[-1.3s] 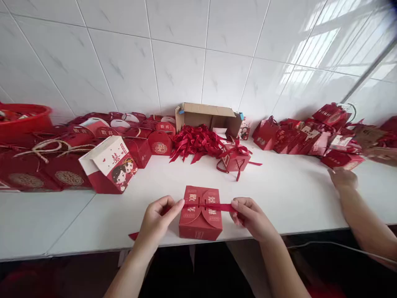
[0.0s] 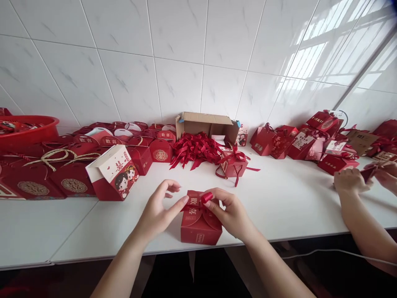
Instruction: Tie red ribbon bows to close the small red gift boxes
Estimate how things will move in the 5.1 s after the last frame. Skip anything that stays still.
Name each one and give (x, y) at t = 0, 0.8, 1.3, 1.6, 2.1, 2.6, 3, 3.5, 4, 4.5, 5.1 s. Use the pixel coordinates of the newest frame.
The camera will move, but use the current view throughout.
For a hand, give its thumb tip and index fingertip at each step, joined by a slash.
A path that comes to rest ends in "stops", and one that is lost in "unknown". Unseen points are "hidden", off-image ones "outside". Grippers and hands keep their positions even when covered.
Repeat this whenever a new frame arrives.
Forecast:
small red gift box with gold lettering: (201, 219) (199, 226) (199, 225) (199, 226) (199, 226) (199, 228) (202, 222) (205, 226) stops
red satin bow ribbon: (206, 199) (205, 204) (205, 198) (202, 199) (201, 200) (204, 203) (205, 199) (209, 204) (207, 205) (200, 211) (198, 213)
left hand: (186, 197)/(180, 191) (229, 174)/(224, 189) (204, 202)/(200, 205) (198, 201)/(195, 208) (197, 205)/(198, 210) (201, 200)/(201, 200) (199, 206)/(202, 203) (199, 207)/(204, 208) (197, 205)/(201, 208) (196, 206)/(203, 207) (193, 209)/(194, 210)
right hand: (204, 201)/(200, 206) (198, 210)/(200, 220) (201, 201)/(207, 216) (202, 200)/(214, 198) (202, 209)/(199, 207) (202, 205)/(204, 218) (204, 200)/(201, 211) (217, 208)/(214, 201) (207, 204)/(209, 183) (215, 213)/(196, 215) (215, 219)/(197, 224)

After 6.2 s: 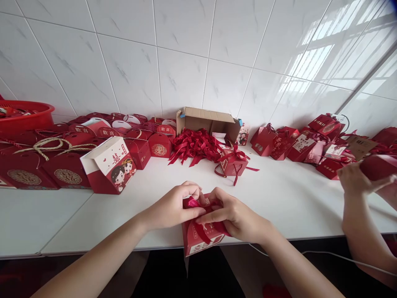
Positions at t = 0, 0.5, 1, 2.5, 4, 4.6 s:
red satin bow ribbon: (196, 211) (202, 211) (208, 214) (200, 212) (205, 212) (206, 211)
left hand: (203, 210)/(190, 203) (206, 204)/(188, 206) (210, 211)/(186, 209) (209, 216)/(201, 211) (206, 211)/(199, 209) (206, 211)/(199, 214)
right hand: (212, 220)/(196, 224) (217, 209)/(213, 206) (221, 207)/(223, 205) (208, 256)/(207, 234) (235, 239)/(226, 239) (220, 215)/(219, 209)

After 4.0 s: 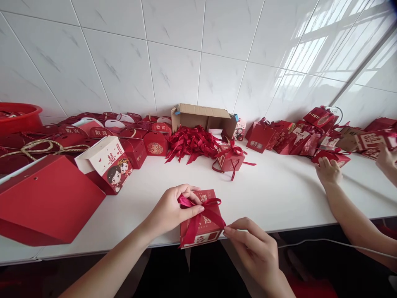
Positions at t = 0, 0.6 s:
right hand: (233, 232)/(224, 233) (218, 210)/(217, 204)

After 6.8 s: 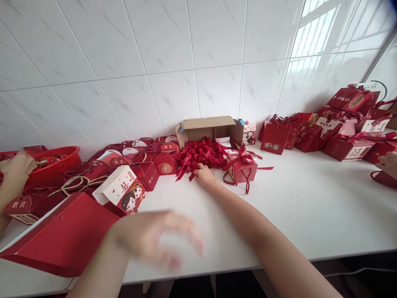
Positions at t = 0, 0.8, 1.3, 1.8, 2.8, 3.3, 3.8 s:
small red gift box with tied bow: (242, 169) (242, 169) (240, 167) (270, 149) (305, 150) stops
dark red handle strap: (227, 180) (227, 180) (227, 180) (227, 180) (222, 206) (214, 257) (213, 278)
left hand: (187, 195)/(188, 188) (185, 187)/(190, 178) (190, 191)/(194, 184) (190, 190)/(193, 183) (190, 188)/(192, 181) (190, 240)/(188, 240) (198, 245)/(205, 238)
right hand: (194, 176)/(193, 170) (191, 192)/(186, 194) (227, 161)/(231, 150) (259, 141)/(277, 126) (232, 207)/(230, 205) (207, 249)/(196, 255) (208, 247)/(193, 255)

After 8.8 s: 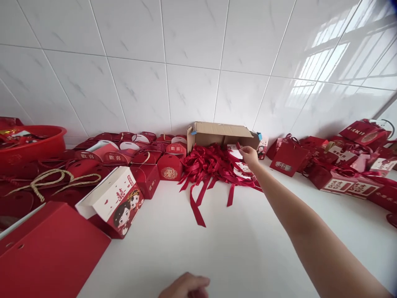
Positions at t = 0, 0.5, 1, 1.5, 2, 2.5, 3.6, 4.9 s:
dark red handle strap: (239, 148) (320, 193) (368, 273) outside outside (231, 271) (217, 255) (232, 292)
white illustrated wedding card: (234, 151) (290, 176) (317, 201) (245, 277) (233, 271) (236, 290) outside outside
large plain red gift box: (53, 252) (53, 252) (195, 276) (206, 272) (219, 263) (220, 270) (223, 272) (229, 282)
right hand: (238, 147)/(238, 146) (320, 213)/(328, 215) (367, 297)/outside outside outside (247, 295)/outside (235, 275)/(229, 272) outside

